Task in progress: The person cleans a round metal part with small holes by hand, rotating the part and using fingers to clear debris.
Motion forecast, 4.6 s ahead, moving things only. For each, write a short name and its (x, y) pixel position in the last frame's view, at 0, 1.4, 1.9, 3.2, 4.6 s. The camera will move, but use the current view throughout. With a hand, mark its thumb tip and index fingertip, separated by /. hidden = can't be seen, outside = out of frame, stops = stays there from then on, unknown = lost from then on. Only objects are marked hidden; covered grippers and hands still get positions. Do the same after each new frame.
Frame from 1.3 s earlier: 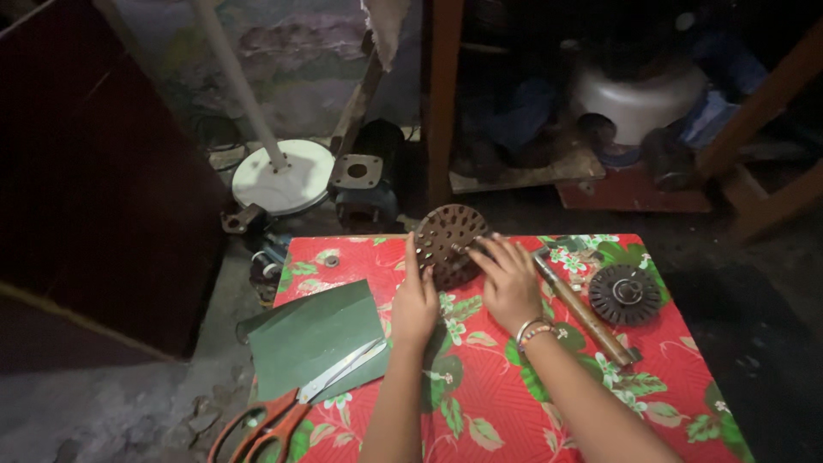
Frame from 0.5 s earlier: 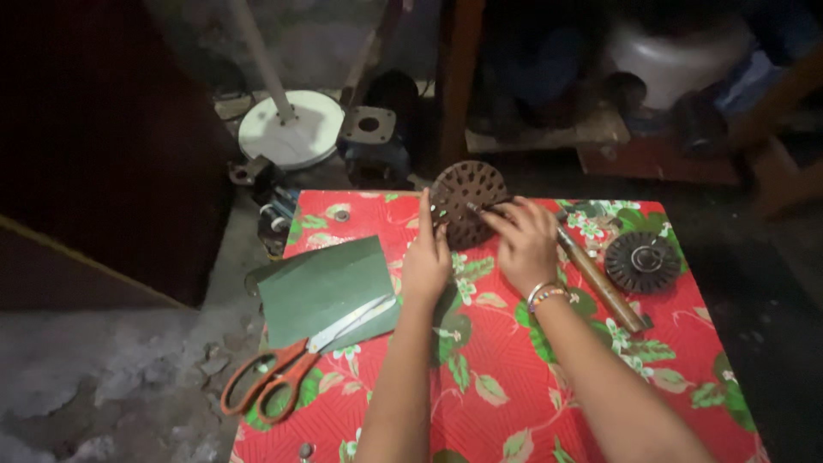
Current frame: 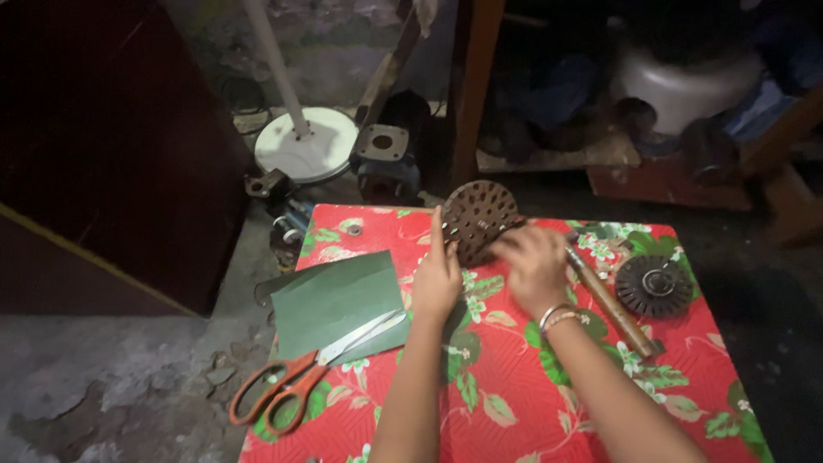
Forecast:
right hand: (519, 257)/(496, 249) (511, 261)/(492, 241) (509, 260)/(492, 244) (514, 261)/(496, 235) (497, 278)/(476, 266)

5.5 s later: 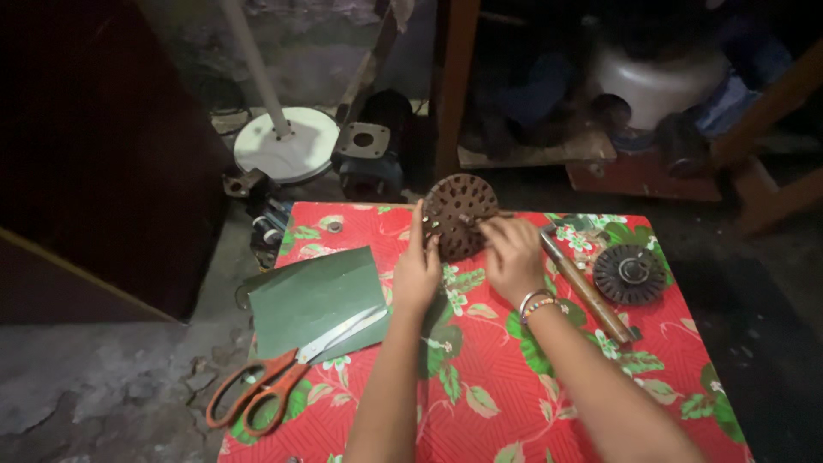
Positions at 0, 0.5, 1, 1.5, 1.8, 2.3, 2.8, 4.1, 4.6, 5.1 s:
right hand: (492, 246)/(484, 227) (481, 245)/(475, 228) (477, 253)/(470, 243) (469, 267)/(462, 253) (471, 261)/(464, 246) (475, 259)/(468, 238) (488, 242)/(484, 227) (474, 262)/(462, 244) (470, 265)/(457, 247) (487, 248)/(480, 228)

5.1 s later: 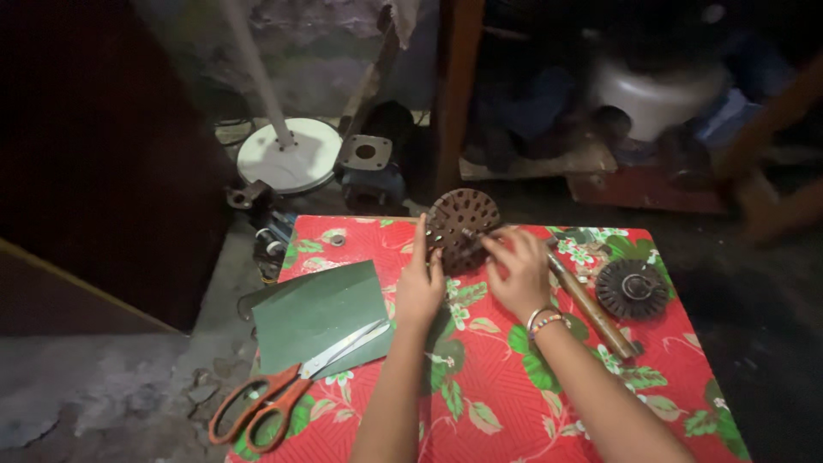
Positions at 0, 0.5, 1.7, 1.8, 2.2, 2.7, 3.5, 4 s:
right hand: (491, 261)/(484, 241) (492, 257)/(484, 242) (475, 267)/(470, 251) (480, 262)/(478, 241) (473, 275)/(467, 262) (479, 269)/(469, 260) (489, 269)/(474, 246) (484, 268)/(463, 250)

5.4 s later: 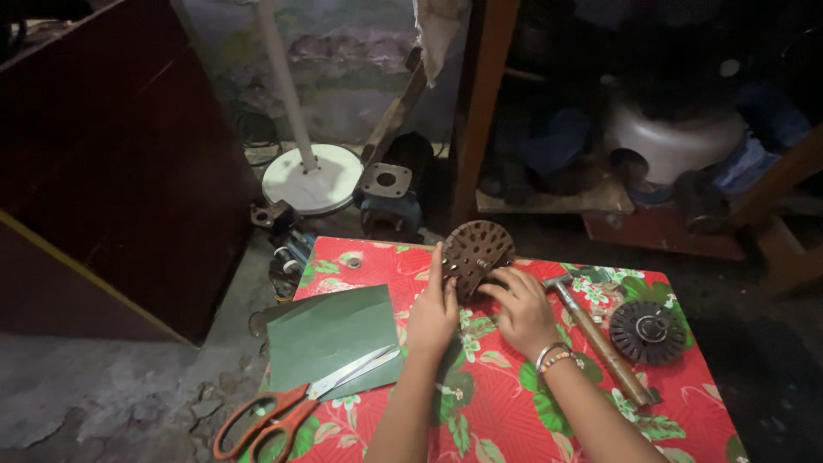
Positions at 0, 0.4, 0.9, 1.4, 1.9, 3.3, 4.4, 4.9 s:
right hand: (505, 307)/(485, 287) (509, 294)/(496, 270) (496, 299)/(488, 276) (490, 307)/(479, 290) (498, 296)/(491, 278) (489, 304)/(485, 286) (520, 289)/(510, 269) (511, 291)/(505, 272)

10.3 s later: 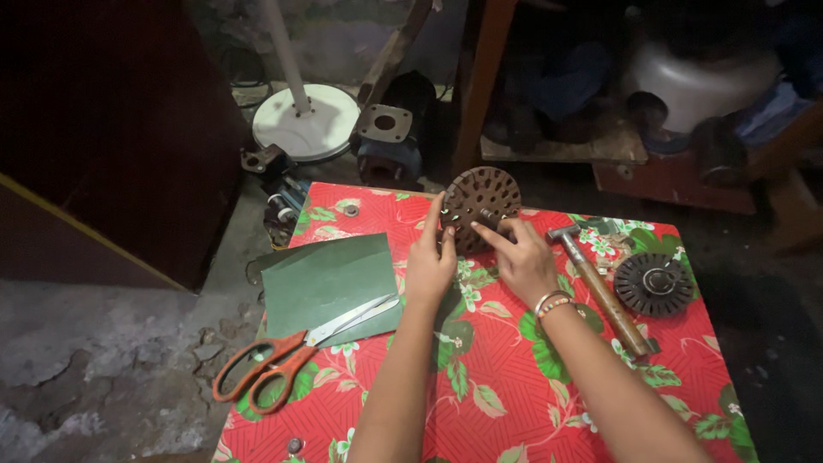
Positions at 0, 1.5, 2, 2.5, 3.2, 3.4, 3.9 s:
right hand: (499, 248)/(474, 224) (493, 254)/(482, 236) (490, 247)/(485, 231) (490, 240)/(489, 222) (476, 234)/(479, 218) (480, 231)/(481, 212) (485, 236)/(482, 224)

